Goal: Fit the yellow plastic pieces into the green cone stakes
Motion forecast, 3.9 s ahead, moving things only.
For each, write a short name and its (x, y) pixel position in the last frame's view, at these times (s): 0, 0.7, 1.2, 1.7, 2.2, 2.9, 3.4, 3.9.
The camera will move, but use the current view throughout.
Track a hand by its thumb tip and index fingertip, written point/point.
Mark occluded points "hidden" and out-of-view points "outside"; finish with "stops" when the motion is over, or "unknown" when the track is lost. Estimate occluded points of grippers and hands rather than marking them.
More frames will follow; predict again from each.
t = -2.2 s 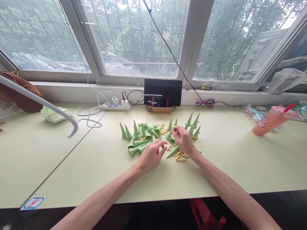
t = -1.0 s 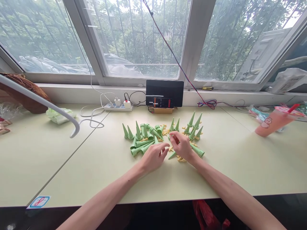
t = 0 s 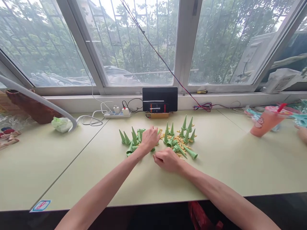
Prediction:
green cone stake: hidden (158, 133) (163, 147) (166, 147) (161, 143) (155, 141) (160, 144) (160, 144)
left hand: (160, 134)/(158, 133) (159, 135)/(159, 133) (167, 152)/(164, 144) (169, 153)/(166, 145) (166, 147)/(164, 144) (161, 144)/(159, 139) (164, 146)/(162, 142) (165, 147)/(164, 143)
right hand: (157, 154)/(164, 163) (157, 150)/(163, 156) (166, 140)/(170, 147) (166, 140)/(167, 145) (166, 141)/(166, 147) (159, 131)/(158, 130) (162, 130)/(163, 127) (163, 129)/(164, 127)

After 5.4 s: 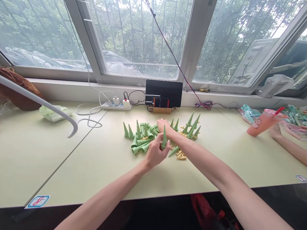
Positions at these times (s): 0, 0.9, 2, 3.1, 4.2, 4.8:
green cone stake: (165, 139) (159, 136) (160, 135) (159, 133) (157, 133) (160, 132)
left hand: (168, 143)/(167, 139) (163, 139)/(162, 136) (166, 139)/(163, 138) (166, 137)/(162, 135) (158, 132)/(160, 134) (161, 134)/(160, 139)
right hand: (161, 127)/(159, 127) (161, 126)/(158, 126) (172, 144)/(167, 147) (164, 148)/(162, 147) (168, 138)/(166, 140) (168, 139)/(164, 139)

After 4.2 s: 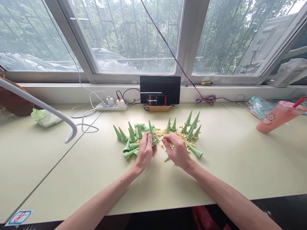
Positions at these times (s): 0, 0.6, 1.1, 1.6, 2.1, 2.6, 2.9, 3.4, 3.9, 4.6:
green cone stake: (152, 135) (155, 134) (155, 134) (156, 134) (158, 135) (158, 133) (159, 132) (161, 135) (160, 138) (162, 136)
left hand: (153, 134)/(156, 136) (156, 137)/(156, 142) (157, 138)/(156, 142) (160, 139)/(157, 141) (164, 142)/(162, 136) (160, 139)/(158, 132) (160, 140)/(159, 133) (160, 140)/(161, 134) (166, 148)/(163, 133) (164, 148)/(163, 135)
right hand: (164, 140)/(163, 142) (163, 142)/(160, 142) (163, 142)/(161, 142) (163, 141)/(162, 143) (165, 136)/(165, 138) (161, 142)/(162, 139) (161, 142)/(162, 143) (163, 140)/(165, 148) (164, 140)/(169, 149) (162, 140)/(168, 150)

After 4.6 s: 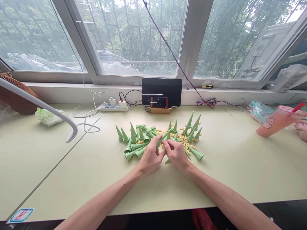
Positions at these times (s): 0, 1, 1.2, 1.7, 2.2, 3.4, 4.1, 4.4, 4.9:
right hand: (163, 142)/(169, 152) (163, 141)/(166, 151) (163, 141)/(165, 151) (162, 140)/(165, 151) (159, 144)/(158, 153) (161, 144)/(161, 154) (160, 144)/(159, 155) stops

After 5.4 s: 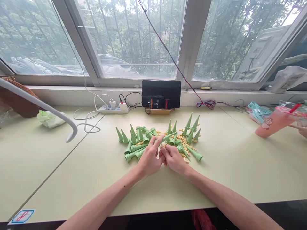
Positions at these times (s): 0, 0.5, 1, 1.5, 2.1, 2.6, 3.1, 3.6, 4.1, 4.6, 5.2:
green cone stake: (166, 138) (166, 137) (164, 136) (162, 137) (161, 140) (159, 142) stops
left hand: (161, 155)/(167, 137) (163, 154)/(166, 135) (163, 152)/(166, 134) (158, 139)/(162, 134) (156, 145)/(163, 137) (157, 145)/(163, 139) (155, 147)/(163, 139) (155, 147)/(162, 140) (156, 147)/(162, 140) (155, 147)/(162, 140) (156, 147)/(160, 137)
right hand: (160, 147)/(162, 157) (162, 146)/(166, 155) (163, 143)/(166, 153) (163, 141)/(165, 152) (164, 141)/(168, 152) (163, 142)/(169, 154) (162, 144)/(165, 156) (160, 145)/(164, 157) (160, 145)/(165, 158) (160, 146)/(167, 155) (160, 146)/(164, 155)

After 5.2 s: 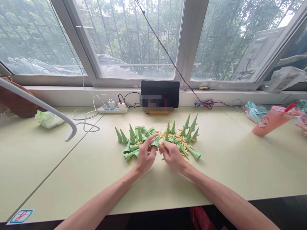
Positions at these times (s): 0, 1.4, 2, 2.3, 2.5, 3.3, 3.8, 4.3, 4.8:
left hand: (155, 146)/(159, 136) (160, 143)/(165, 141) (161, 142)/(165, 141) (161, 144)/(165, 138) (160, 146)/(161, 133) (158, 149)/(161, 133) (159, 148)/(161, 132) (159, 147)/(160, 133) (160, 145)/(159, 132)

